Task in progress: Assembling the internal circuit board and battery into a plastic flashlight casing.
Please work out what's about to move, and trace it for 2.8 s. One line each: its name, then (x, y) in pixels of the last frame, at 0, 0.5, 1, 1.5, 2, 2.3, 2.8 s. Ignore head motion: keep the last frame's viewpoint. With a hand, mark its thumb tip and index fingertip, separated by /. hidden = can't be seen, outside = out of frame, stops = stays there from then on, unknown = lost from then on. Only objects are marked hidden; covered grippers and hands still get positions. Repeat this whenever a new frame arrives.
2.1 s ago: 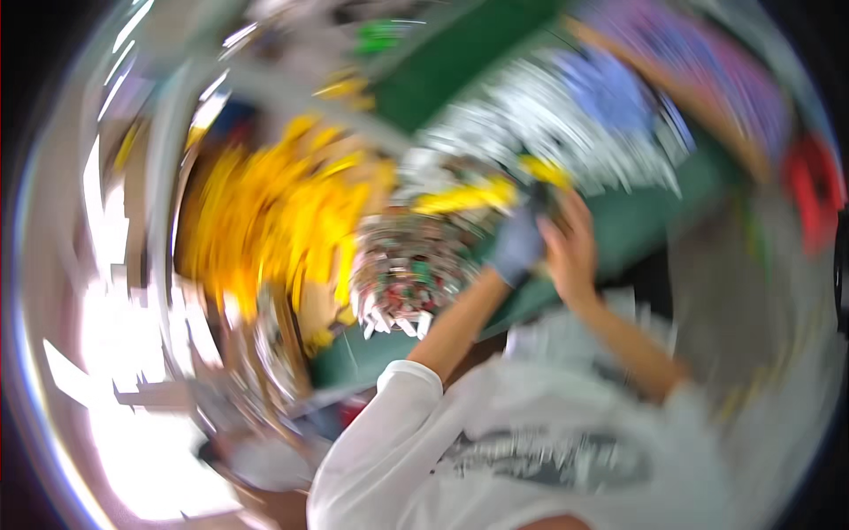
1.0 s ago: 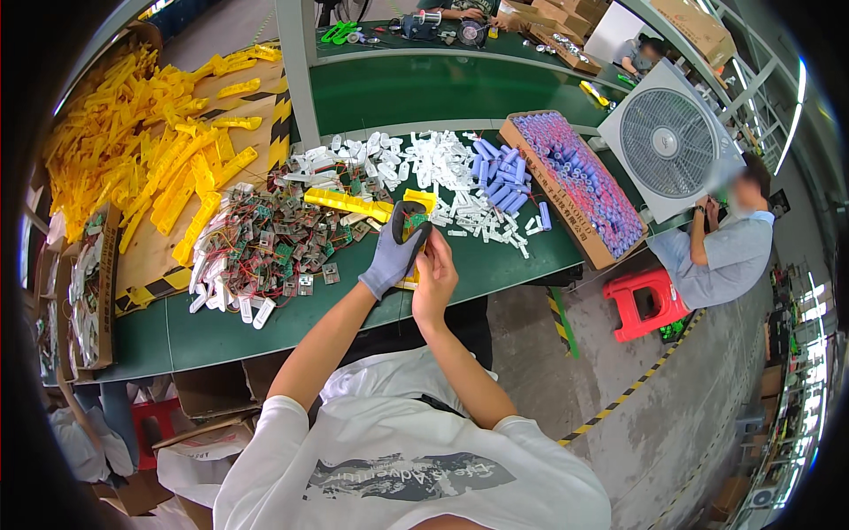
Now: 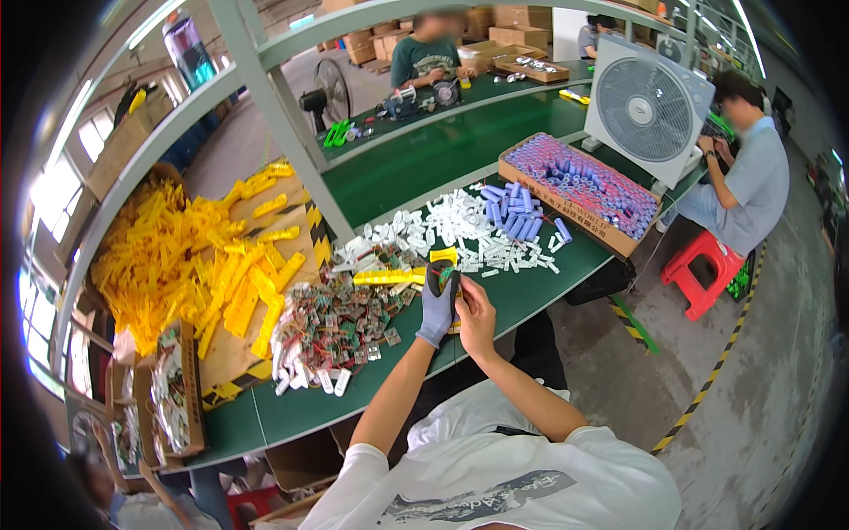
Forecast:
green circuit board with wires: (446, 273) (440, 275) (446, 282) (452, 289) (458, 297) (462, 296) (469, 288)
left hand: (455, 279)/(448, 268) (450, 278)/(442, 264) (436, 280)/(436, 274) (450, 298)/(445, 284) (461, 299)/(458, 289) (465, 301)/(457, 287) (477, 279)/(463, 270)
right hand: (457, 300)/(461, 277) (453, 301)/(456, 279) (445, 302)/(447, 282) (461, 307)/(463, 287) (475, 306)/(470, 289) (479, 308)/(470, 292) (498, 305)/(493, 286)

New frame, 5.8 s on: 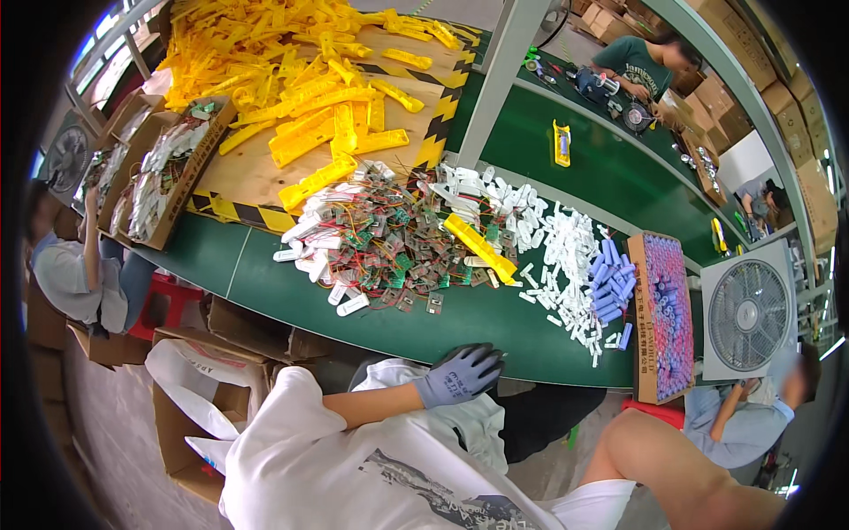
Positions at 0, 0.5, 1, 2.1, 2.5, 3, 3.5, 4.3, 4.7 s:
yellow flashlight casing half: (480, 248) (480, 248) (478, 255) (535, 350) (533, 336) (538, 323) (545, 349) (504, 358) (513, 368)
left hand: (486, 384)/(496, 367) (474, 380)/(485, 366) (467, 280)/(489, 249) (511, 353)/(522, 332) (511, 347)/(521, 325) (514, 334)/(522, 313) (516, 360)/(531, 330) (492, 389)/(500, 367) (490, 399)/(503, 370)

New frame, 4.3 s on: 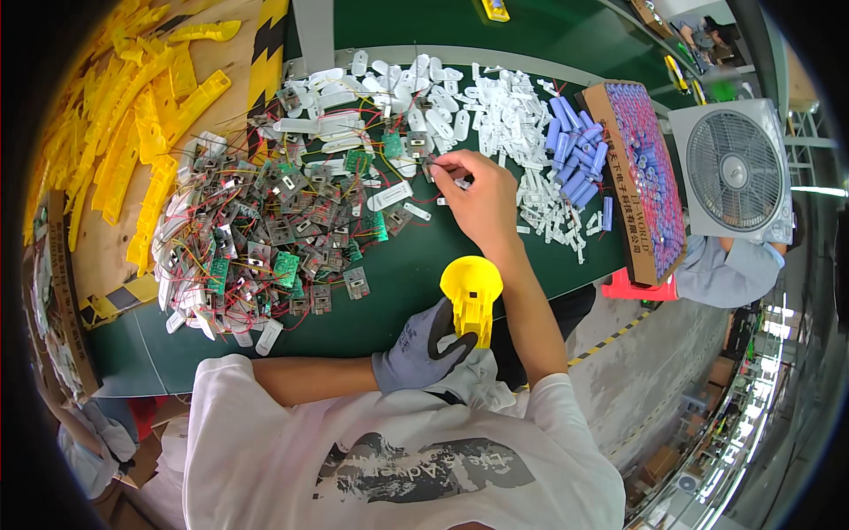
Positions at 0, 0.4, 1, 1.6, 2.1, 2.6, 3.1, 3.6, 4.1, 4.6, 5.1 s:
yellow flashlight casing half: (472, 302) (493, 314) (515, 364) (518, 361) (413, 251) (306, 153) (308, 124) (243, 119) (242, 101) (219, 109) (139, 165)
green circuit board with wires: (431, 168) (429, 170) (433, 176) (509, 130) (532, 23) (639, 38) (540, 59) (400, 55) (396, 50) (387, 66) (357, 62)
left hand: (471, 343)/(472, 310) (474, 355)/(477, 315) (475, 376)/(494, 342) (483, 387)/(503, 347) (431, 312)/(422, 257) (338, 223)/(321, 129) (379, 182)/(412, 132) (287, 148)/(283, 90) (300, 133)/(293, 93) (239, 125)/(265, 89) (114, 210)/(184, 94)
right hand: (439, 172)/(441, 166) (445, 167)/(446, 163) (449, 166)/(453, 162) (522, 129)/(504, 121) (549, 35)/(498, 6) (656, 50)/outside (571, 32)/(513, 22) (461, 89)/(423, 54) (436, 85)/(446, 50) (406, 94)/(416, 56) (389, 95)/(393, 52)

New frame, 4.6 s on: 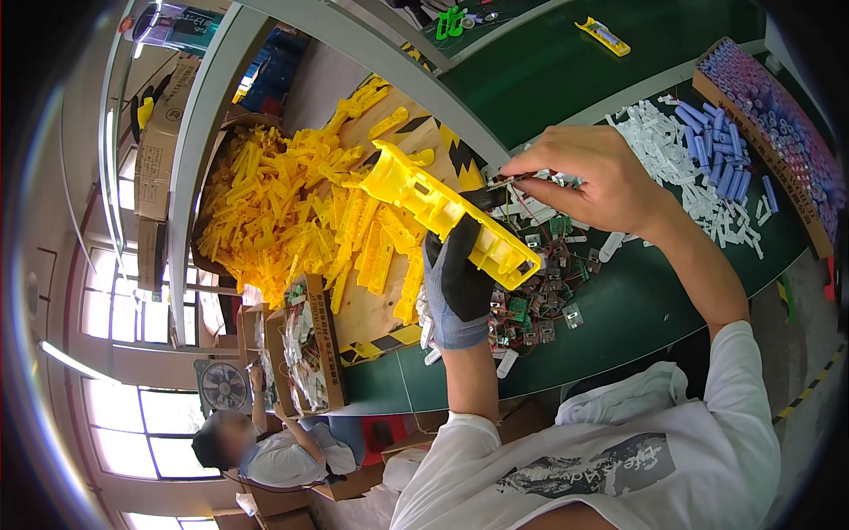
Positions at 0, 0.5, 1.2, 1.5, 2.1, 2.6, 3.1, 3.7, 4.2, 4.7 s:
yellow flashlight casing half: (447, 215) (411, 247) (428, 205) (392, 220) (406, 214) (401, 235) (445, 211) (436, 207) (509, 212) (506, 206)
green circuit board with wires: (508, 179) (497, 180) (476, 194) (429, 200) (453, 193) (459, 199) (478, 176) (496, 201) (512, 179) (508, 181)
left hand: (459, 223)/(467, 201) (408, 258)/(429, 217) (453, 204)/(425, 179) (411, 215)/(387, 192) (437, 207)/(413, 200) (435, 222)/(409, 198) (462, 205)/(451, 182) (468, 202)/(447, 182) (463, 197)/(516, 190) (469, 199)/(500, 182)
right hand: (528, 185)/(516, 168) (522, 189)/(512, 167) (506, 214)/(495, 193) (521, 261)/(510, 242) (513, 280)/(511, 268) (500, 250)/(501, 226) (507, 239)/(477, 186) (512, 195)/(502, 183) (531, 174)/(525, 162) (523, 179)/(520, 171)

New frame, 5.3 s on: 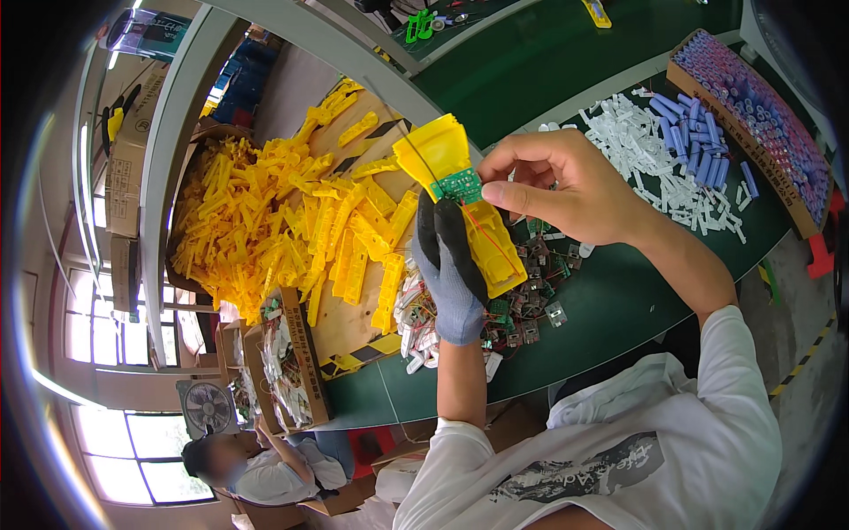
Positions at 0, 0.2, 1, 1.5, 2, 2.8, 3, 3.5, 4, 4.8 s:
yellow flashlight casing half: (460, 205) (464, 206) (461, 207) (454, 210) (484, 213) (482, 219) (479, 221) (472, 222) (458, 224) (581, 280)
green circuit board with wires: (458, 188) (463, 190) (463, 195) (454, 192) (485, 196) (472, 193) (470, 195) (460, 197) (450, 199) (568, 259)
left hand: (438, 203)/(458, 186) (448, 205)/(464, 185) (451, 212)/(455, 184) (449, 214)/(446, 193) (468, 208)/(470, 189) (476, 192)/(482, 179) (476, 194)/(478, 180) (460, 197)/(473, 187) (427, 205)/(447, 188) (567, 258)/(574, 247)
right hand: (492, 195)/(488, 191) (494, 202)/(491, 191) (493, 198)/(495, 198) (485, 202)/(495, 208) (509, 209)/(521, 213) (498, 200)/(507, 209) (496, 197)/(507, 208) (492, 200)/(502, 203) (472, 204)/(489, 210) (641, 304)/(637, 292)

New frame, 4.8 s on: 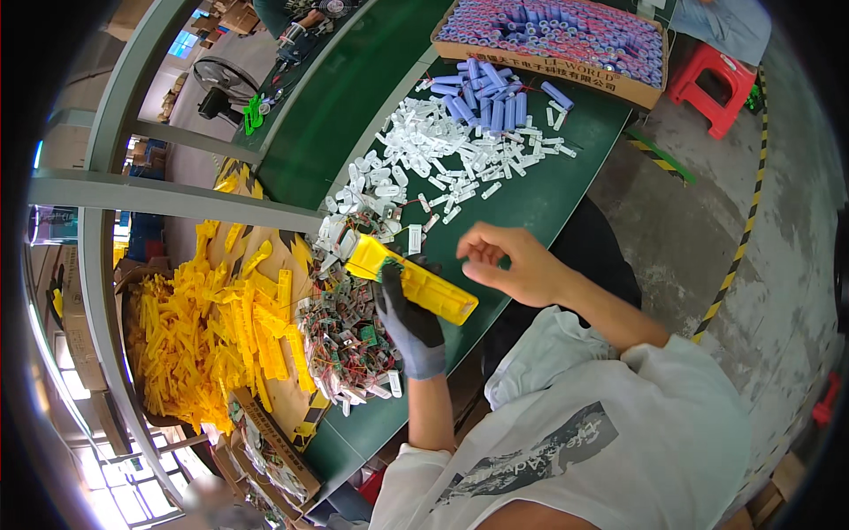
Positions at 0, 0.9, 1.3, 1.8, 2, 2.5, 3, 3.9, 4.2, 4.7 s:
yellow flashlight casing half: (411, 280) (456, 286) (454, 284) (459, 287) (456, 287) (460, 271) (464, 277) (457, 249) stops
green circuit board with wires: (390, 269) (446, 266) (447, 268) (452, 275) (451, 275) (437, 259) hidden hidden hidden hidden
small white plastic clip: (491, 191) (496, 207) (463, 271) (457, 276) (455, 275) (481, 237) (481, 233) (496, 209) hidden hidden
left hand: (382, 270)/(396, 256) (446, 266)/(446, 251) (450, 268)/(446, 256) (455, 271)/(453, 260) (455, 271)/(452, 260) (452, 278)/(397, 252) (465, 306)/(469, 269) (457, 256)/(450, 244) (457, 257)/(454, 246) (451, 254)/(449, 253)
right hand: (463, 275)/(462, 265) (502, 209)/(508, 201) (475, 273)/(475, 269) (478, 274)/(481, 273) (475, 273)/(479, 273) (478, 243)/(473, 239) (476, 243)/(460, 230) (480, 222)/(481, 217) (492, 187)/(488, 190) (473, 194)/(494, 204)

